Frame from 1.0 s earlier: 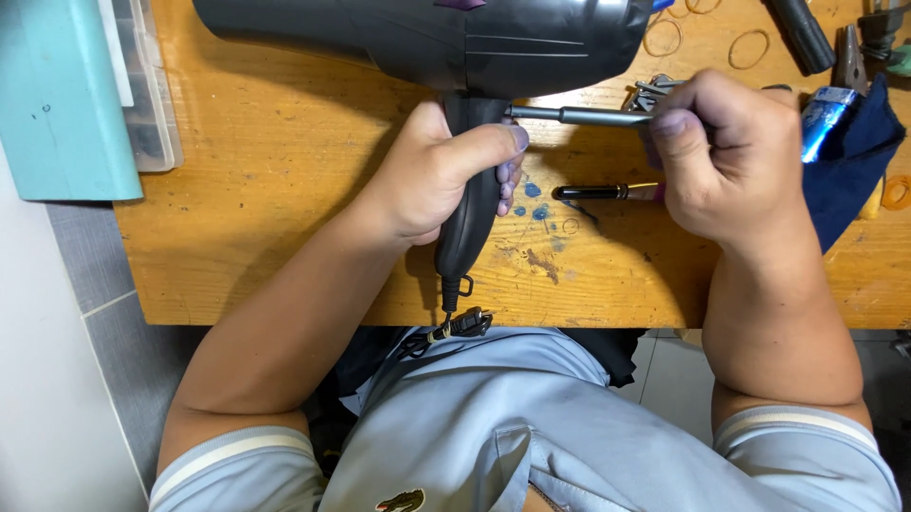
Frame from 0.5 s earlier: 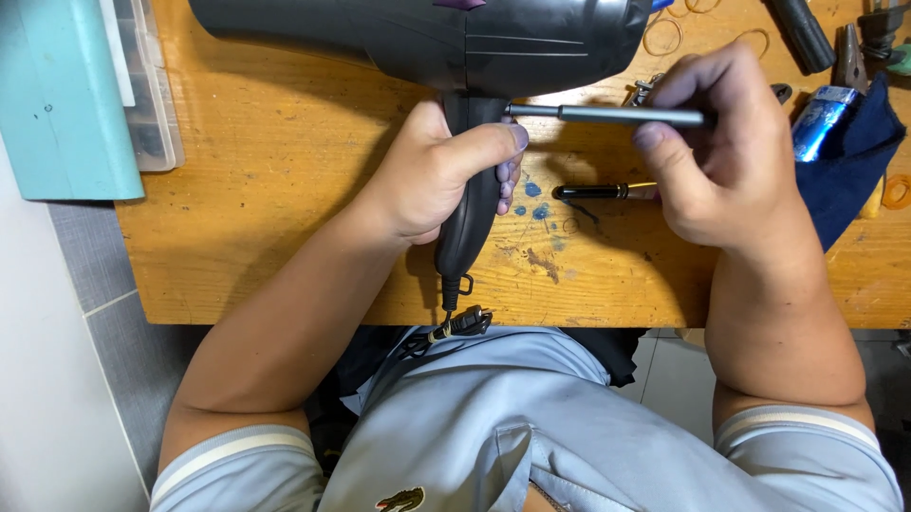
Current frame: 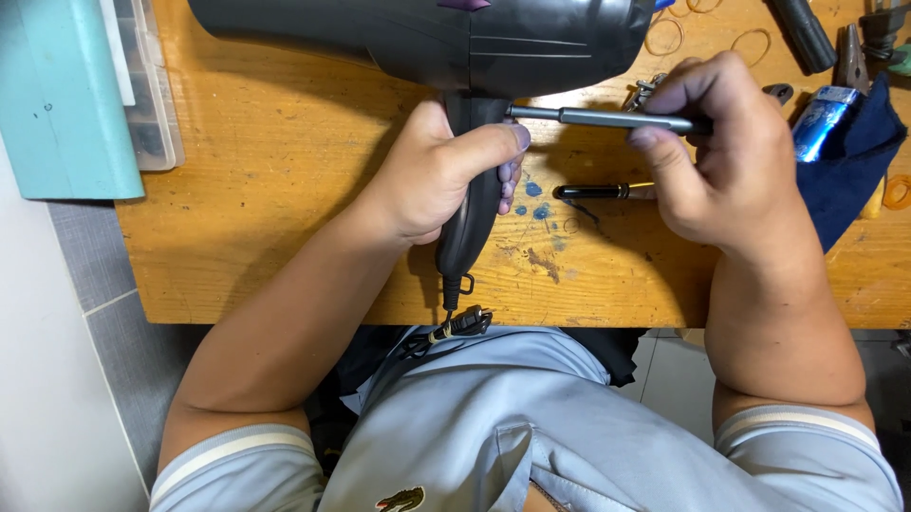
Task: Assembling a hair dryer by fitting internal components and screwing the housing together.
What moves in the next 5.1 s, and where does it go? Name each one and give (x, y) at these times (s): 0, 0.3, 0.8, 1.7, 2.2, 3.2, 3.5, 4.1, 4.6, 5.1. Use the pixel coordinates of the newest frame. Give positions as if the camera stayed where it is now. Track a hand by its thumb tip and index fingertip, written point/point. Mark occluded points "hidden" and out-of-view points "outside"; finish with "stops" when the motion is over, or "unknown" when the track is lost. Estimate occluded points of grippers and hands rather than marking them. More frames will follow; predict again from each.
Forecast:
black hair dryer: (474, 78) (474, 79) (476, 79) (476, 82) (486, 88) (415, 122) (420, 121) (425, 113) (443, 79) (451, 96)
gray precision screwdriver: (615, 119) (617, 119) (617, 117) (617, 123) (618, 123) (571, 200) (571, 200) (579, 193) (588, 163) (584, 168)
left hand: (528, 137)/(513, 174) (528, 139)/(513, 172) (528, 138)/(515, 172) (531, 135)/(518, 164) (532, 136)/(522, 157) (414, 54)/(432, 82) (424, 51)/(442, 75) (418, 45)/(459, 88) (424, 17)/(448, 34) (439, 29)/(457, 49)
right hand: (641, 126)/(665, 111) (652, 118)/(667, 120) (643, 119)/(669, 105) (648, 118)/(663, 131) (647, 108)/(657, 149) (600, 211)/(624, 182) (597, 213)/(617, 183) (616, 201)/(618, 178) (604, 174)/(625, 148) (612, 154)/(637, 184)

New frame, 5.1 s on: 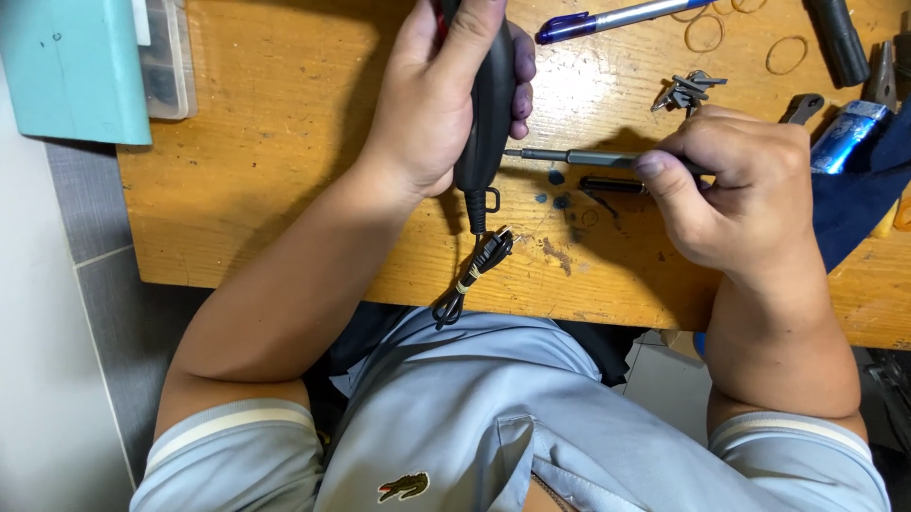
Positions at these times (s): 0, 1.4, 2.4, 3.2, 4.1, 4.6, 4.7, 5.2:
black hair dryer: (492, 68) outside outside outside outside outside outside outside
gray precision screwdriver: (615, 159) outside outside stops
left hand: outside/(503, 20) (483, 7)/(560, 48) (523, 51)/(565, 52) (565, 78)/(583, 23) (562, 78)/(574, 34) (560, 80)/(572, 38) (547, 69)/(553, 73) (549, 75)/(587, 29)
right hand: (643, 148)/(662, 181) outside (613, 115)/outside (602, 119)/outside (562, 131)/outside (541, 144)/outside (531, 141)/outside (538, 124)/(603, 29)

